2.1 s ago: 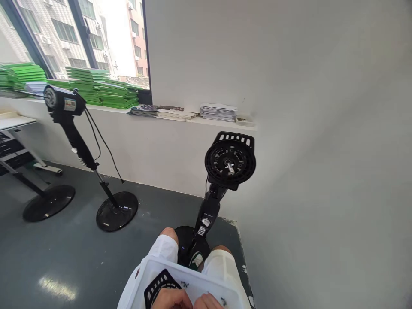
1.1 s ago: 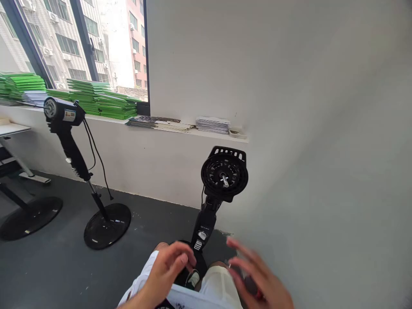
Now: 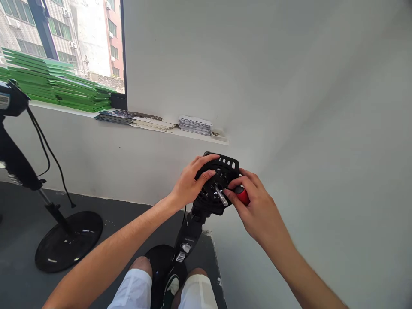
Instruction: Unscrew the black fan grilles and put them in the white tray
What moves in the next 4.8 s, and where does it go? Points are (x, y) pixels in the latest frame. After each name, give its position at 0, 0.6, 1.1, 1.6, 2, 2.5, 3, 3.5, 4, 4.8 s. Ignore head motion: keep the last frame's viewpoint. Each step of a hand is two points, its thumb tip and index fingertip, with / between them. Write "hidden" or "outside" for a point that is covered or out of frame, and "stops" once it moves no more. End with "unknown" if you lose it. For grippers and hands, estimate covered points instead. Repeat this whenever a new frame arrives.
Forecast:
red-handled screwdriver: (243, 197) (243, 195) (242, 194) (275, 205) (301, 213) (290, 232) (297, 236) (266, 244) (274, 218) (279, 216)
left hand: (213, 169)/(218, 157) (219, 197)/(227, 172) (222, 185)/(222, 179) (223, 182)/(222, 183) (222, 184)/(221, 184) (223, 183)/(220, 183) (221, 184)/(221, 184) (221, 185)/(223, 181) (218, 190)/(224, 156) (219, 193)/(223, 147)
right hand: (228, 187)/(230, 188) (223, 183)/(229, 174) (223, 180)/(229, 174) (288, 182)/(274, 197) (347, 198)/(322, 229) (338, 239)/(316, 259) (342, 244)/(313, 262) (263, 267)/(251, 253) (270, 222)/(280, 210) (277, 214)/(300, 221)

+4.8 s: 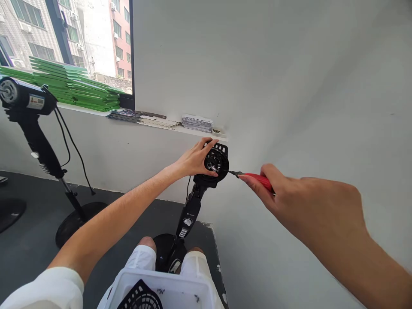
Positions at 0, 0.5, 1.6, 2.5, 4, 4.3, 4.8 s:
right hand: (249, 175)/(267, 182) (247, 177)/(260, 177) (247, 177)/(262, 177) (251, 173)/(266, 179) (251, 174)/(261, 175) (253, 178)/(263, 178) (249, 178)/(259, 176)

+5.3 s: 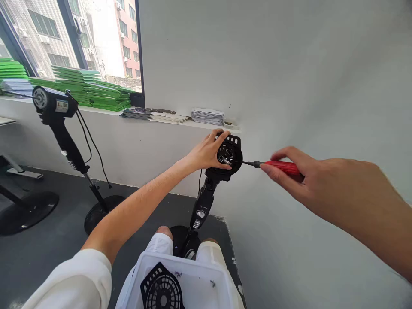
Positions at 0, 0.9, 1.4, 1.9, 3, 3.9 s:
red-handled screwdriver: (272, 167) (269, 166) (272, 169) (270, 166) (255, 255) (234, 291)
left hand: (230, 168)/(232, 133) (229, 169)/(231, 135) (229, 169)/(233, 135) (230, 169)/(233, 134) (202, 273)/(206, 269) (204, 299)/(208, 294)
right hand: (266, 167)/(281, 164) (265, 168)/(271, 160) (269, 165)/(284, 170) (266, 167)/(286, 172) (256, 259)/(259, 250) (235, 297)/(235, 289)

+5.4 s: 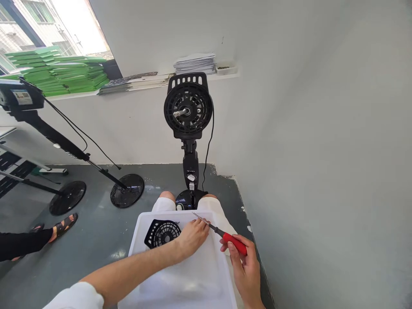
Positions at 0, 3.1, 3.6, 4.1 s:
red-handled screwdriver: (228, 239) hidden hidden (259, 104)
left hand: (204, 231)/(208, 225) (188, 94)/(191, 95) stops

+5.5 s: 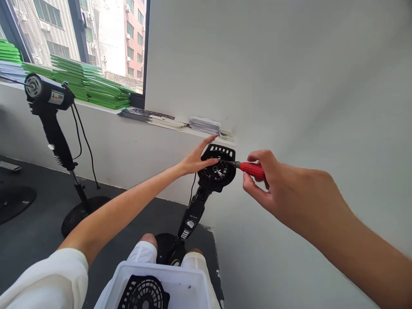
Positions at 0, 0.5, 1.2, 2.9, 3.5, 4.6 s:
red-handled screwdriver: (247, 167) (245, 163) (251, 158) (250, 152) (247, 152) (251, 159)
left hand: (220, 161)/(219, 138) (221, 154)/(223, 143) (223, 151)/(226, 148) (221, 148)/(221, 143) (222, 150)/(222, 146) (223, 149)/(223, 146)
right hand: (244, 170)/(256, 170) (242, 167)/(252, 164) (247, 159)/(260, 156) (243, 150)/(262, 151) (246, 152)/(251, 148) (247, 159)/(254, 154)

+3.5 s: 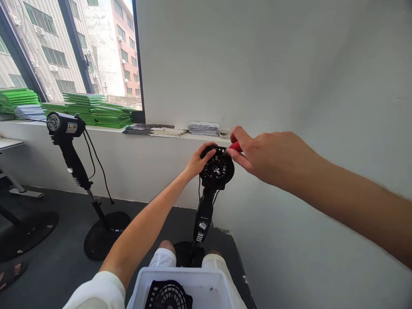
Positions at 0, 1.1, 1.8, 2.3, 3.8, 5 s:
red-handled screwdriver: (234, 148) (239, 153) (242, 154) (239, 149) (241, 157) (235, 153)
right hand: (232, 148)/(239, 144) (234, 154)/(242, 149) (234, 153)/(246, 154) (235, 148)/(247, 150) (236, 152)/(249, 155) (238, 155)/(243, 148)

